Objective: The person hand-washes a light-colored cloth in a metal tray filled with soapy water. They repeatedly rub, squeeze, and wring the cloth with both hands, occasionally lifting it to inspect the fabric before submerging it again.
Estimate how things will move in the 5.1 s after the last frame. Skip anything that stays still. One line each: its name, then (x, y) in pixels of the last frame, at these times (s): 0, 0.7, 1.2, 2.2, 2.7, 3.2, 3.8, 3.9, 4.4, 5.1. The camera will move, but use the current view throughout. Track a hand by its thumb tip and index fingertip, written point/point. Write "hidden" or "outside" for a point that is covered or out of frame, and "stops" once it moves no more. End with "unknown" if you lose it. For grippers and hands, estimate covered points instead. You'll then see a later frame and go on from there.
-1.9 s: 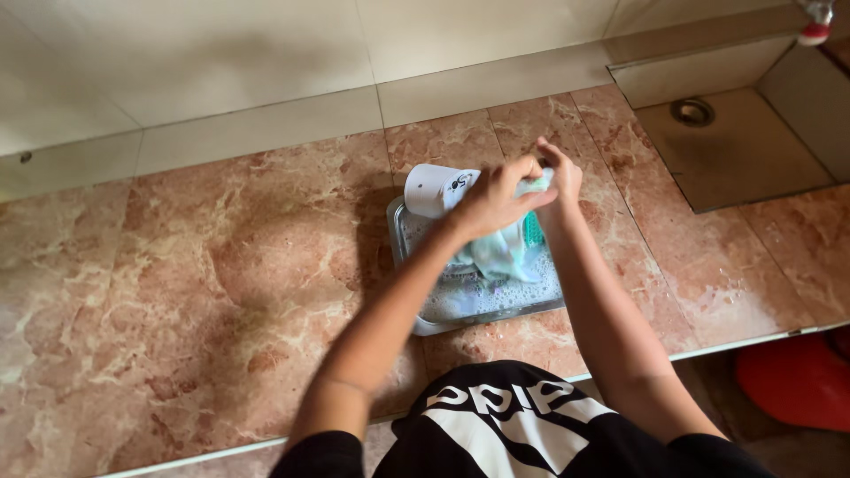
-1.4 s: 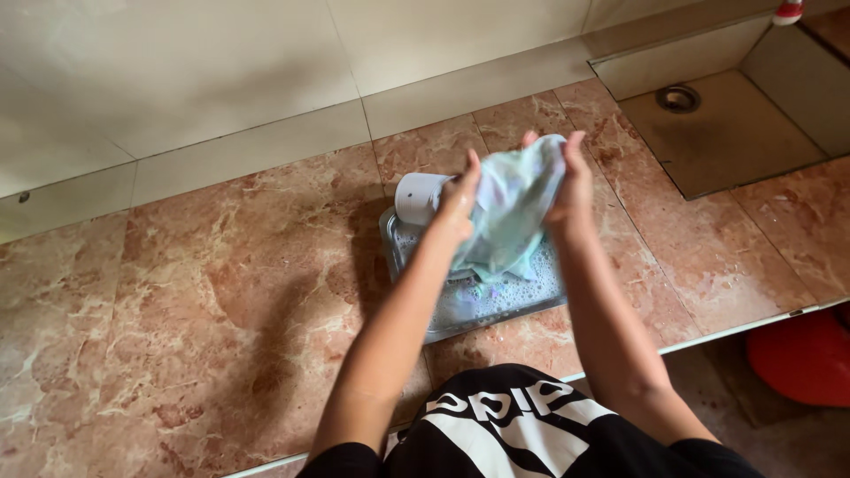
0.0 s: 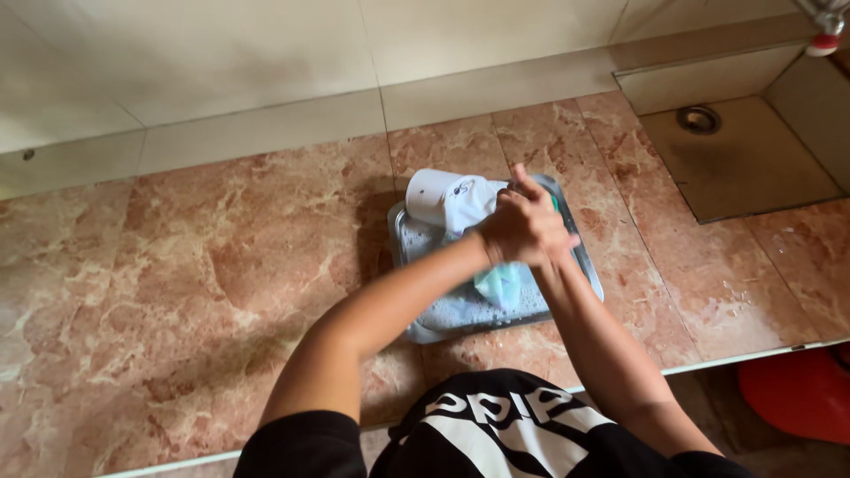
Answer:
pastel green tie-dye cloth: (502, 272) (490, 237) (501, 262) (498, 269) (492, 260) (496, 270) (489, 214) (495, 218) (502, 278) (492, 262)
left hand: (554, 207)/(536, 217) (527, 135)/(498, 164) (550, 183)/(526, 209) (560, 201)/(542, 206) (551, 184)/(525, 194) (568, 218)/(534, 217) (512, 84)/(491, 132) (523, 102)/(499, 144) (568, 210)/(550, 216) (553, 185)/(530, 199)
right hand: (530, 172)/(515, 183) (534, 170)/(510, 180) (549, 168)/(525, 172) (546, 176)/(532, 183) (533, 170)/(514, 172) (543, 170)/(517, 168) (539, 182)/(506, 175) (559, 173)/(516, 166) (562, 202)/(553, 182) (545, 180)/(516, 180)

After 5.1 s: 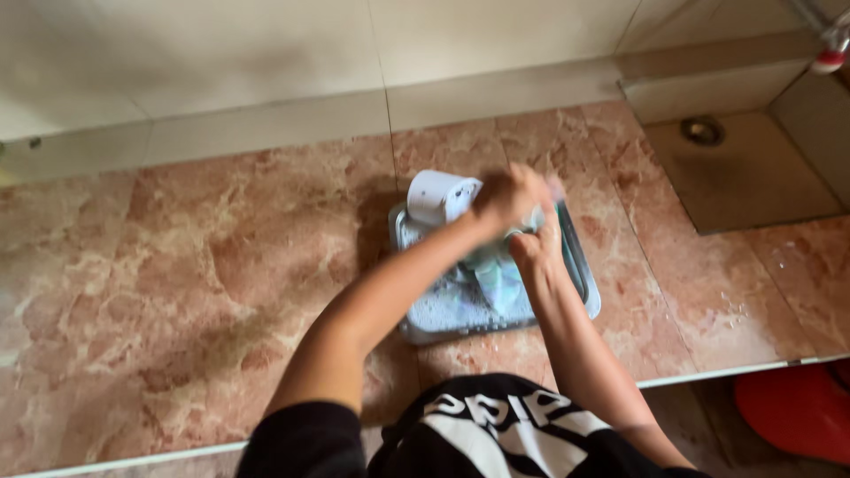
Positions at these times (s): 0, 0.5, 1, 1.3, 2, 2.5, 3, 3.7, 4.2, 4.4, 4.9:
pastel green tie-dye cloth: (495, 266) (496, 273) (497, 274) (499, 254) (494, 275) (488, 286) (500, 276) (510, 232) (529, 151) (508, 210) (496, 248)
left hand: (560, 192)/(537, 204) (565, 202)/(540, 210) (569, 224)/(543, 226) (545, 179)/(522, 198) (496, 193)/(503, 200) (500, 201)/(509, 204) (507, 196)/(514, 202) (500, 188)/(502, 190) unknown
right hand: (551, 186)/(523, 185) (547, 183)/(524, 183) (542, 184)/(524, 185) (544, 175)/(530, 179) (507, 193)/(502, 210) (488, 200)/(501, 219) (499, 178)/(510, 193) (539, 171)/(544, 166) (606, 58)/(635, 51) (548, 147)/(562, 142) (496, 316)/(488, 270)

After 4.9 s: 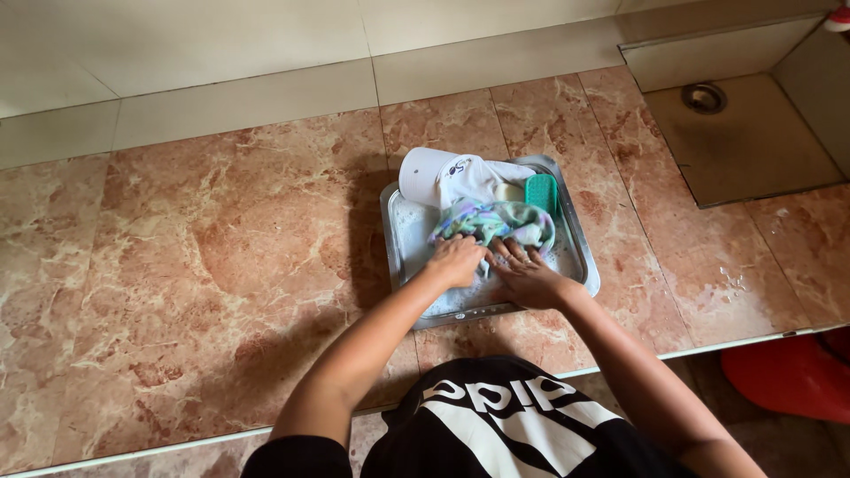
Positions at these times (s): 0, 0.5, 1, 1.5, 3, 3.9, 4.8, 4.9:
pastel green tie-dye cloth: (494, 227) (497, 232) (519, 198) (516, 206) (516, 222) (499, 256) (513, 201) (509, 194)
left hand: (470, 272)/(476, 255) (494, 270)/(492, 266) (527, 111)/(519, 127) (531, 114)/(532, 112) (506, 141)/(510, 151) (520, 150)/(512, 179) (533, 119)/(535, 122) (518, 97)/(518, 109)
right hand: (495, 298)/(486, 250) (509, 285)/(493, 256) (589, 122)/(585, 130) (574, 142)/(564, 133) (541, 163)/(537, 172) (514, 157)/(521, 185) (557, 139)/(544, 152) (557, 153)/(554, 160)

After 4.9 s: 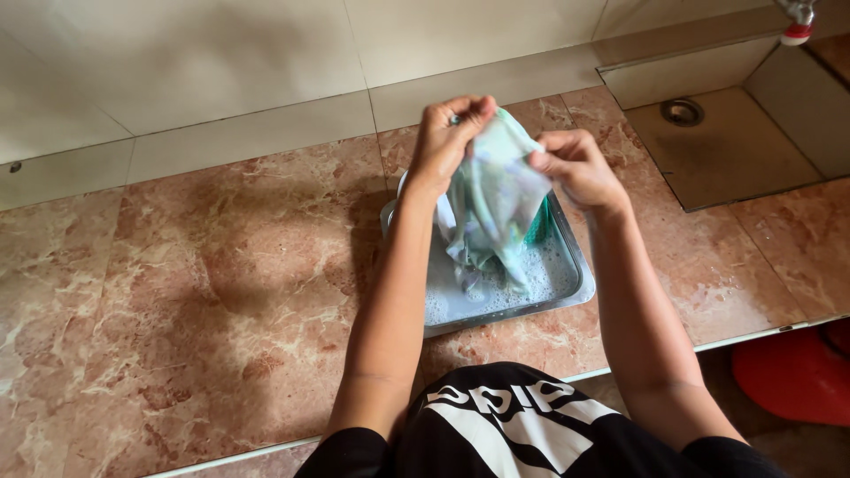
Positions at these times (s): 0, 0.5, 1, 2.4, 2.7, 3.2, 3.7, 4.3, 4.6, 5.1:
pastel green tie-dye cloth: (495, 197) (499, 204) (496, 213) (505, 236) (505, 260) (501, 264) (510, 226) (502, 211) (510, 223) (497, 173)
left hand: (495, 108)/(498, 120) (486, 121)/(493, 132) (506, 136)/(504, 141) (510, 148)/(508, 175) (509, 157)/(509, 187) (515, 153)/(516, 176) (495, 140)/(501, 165) (509, 142)/(507, 139) (529, 149)/(519, 150) (452, 83)/(457, 88)
right hand: (535, 156)/(533, 163) (541, 159)/(535, 150) (532, 180)/(532, 180) (514, 157)/(515, 170) (508, 155)/(515, 180) (505, 167)/(505, 187) (548, 170)/(544, 171) (549, 163)/(546, 164) (543, 151)/(539, 155) (566, 105)/(564, 106)

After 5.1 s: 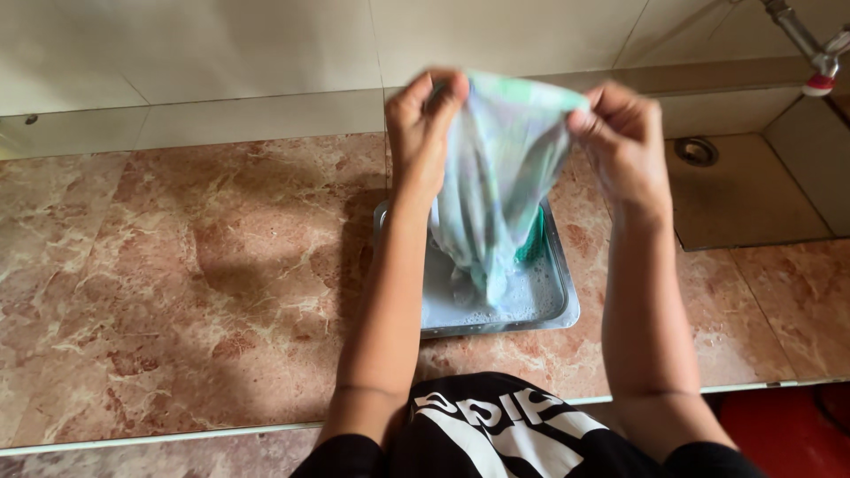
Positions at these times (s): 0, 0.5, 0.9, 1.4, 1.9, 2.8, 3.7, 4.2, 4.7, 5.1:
pastel green tie-dye cloth: (497, 173) (482, 257) (472, 239) (490, 218) (503, 210) (502, 242) (501, 245) (490, 264) (499, 219) (497, 248)
left hand: (464, 77)/(468, 83) (472, 257)/(482, 256) (461, 293)/(462, 282) (526, 180)/(515, 159) (522, 144)/(529, 138) (516, 153)/(521, 172) (511, 155)/(515, 173) (516, 156)/(515, 180) (521, 154)/(522, 156) (490, 154)/(501, 175)
right hand: (572, 116)/(571, 116) (520, 240)/(504, 238) (506, 296)/(488, 278) (528, 160)/(524, 147) (541, 146)/(538, 152) (517, 141)/(523, 174) (514, 138)/(518, 172) (493, 163)/(506, 193) (537, 140)/(534, 161) (512, 148)/(504, 160)

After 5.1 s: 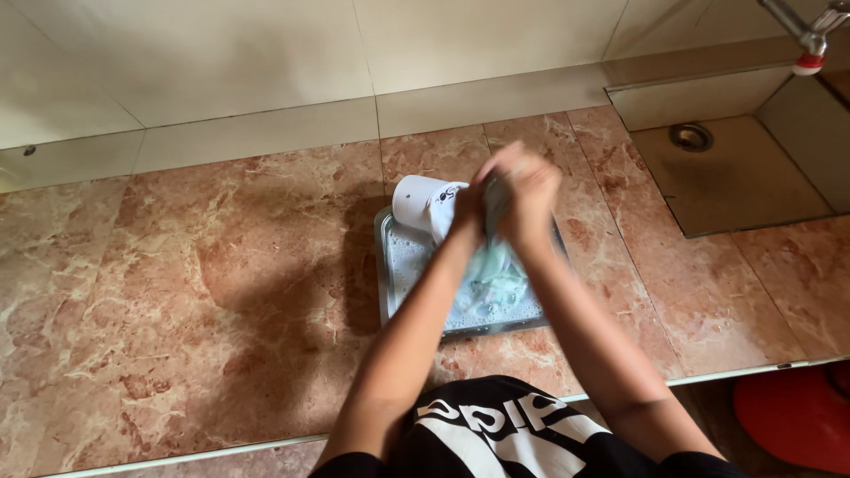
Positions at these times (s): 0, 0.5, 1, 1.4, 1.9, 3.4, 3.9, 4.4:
pastel green tie-dye cloth: (494, 259) (490, 272) (511, 249) (508, 207) (496, 242) (482, 253) (493, 211) (490, 220)
left hand: (480, 163)/(493, 183) (500, 183)/(499, 192) (519, 209)/(525, 222) (493, 174)/(505, 163) (490, 194)/(499, 202) (469, 300)/(460, 287) (472, 157)/(499, 170) (477, 175)/(486, 193)
right hand: (502, 161)/(494, 172) (496, 162)/(505, 183) (526, 113)/(533, 146) (522, 179)/(519, 175) (483, 198)/(492, 215) (497, 301)/(481, 249) (522, 187)/(520, 170) (500, 204)/(501, 200)

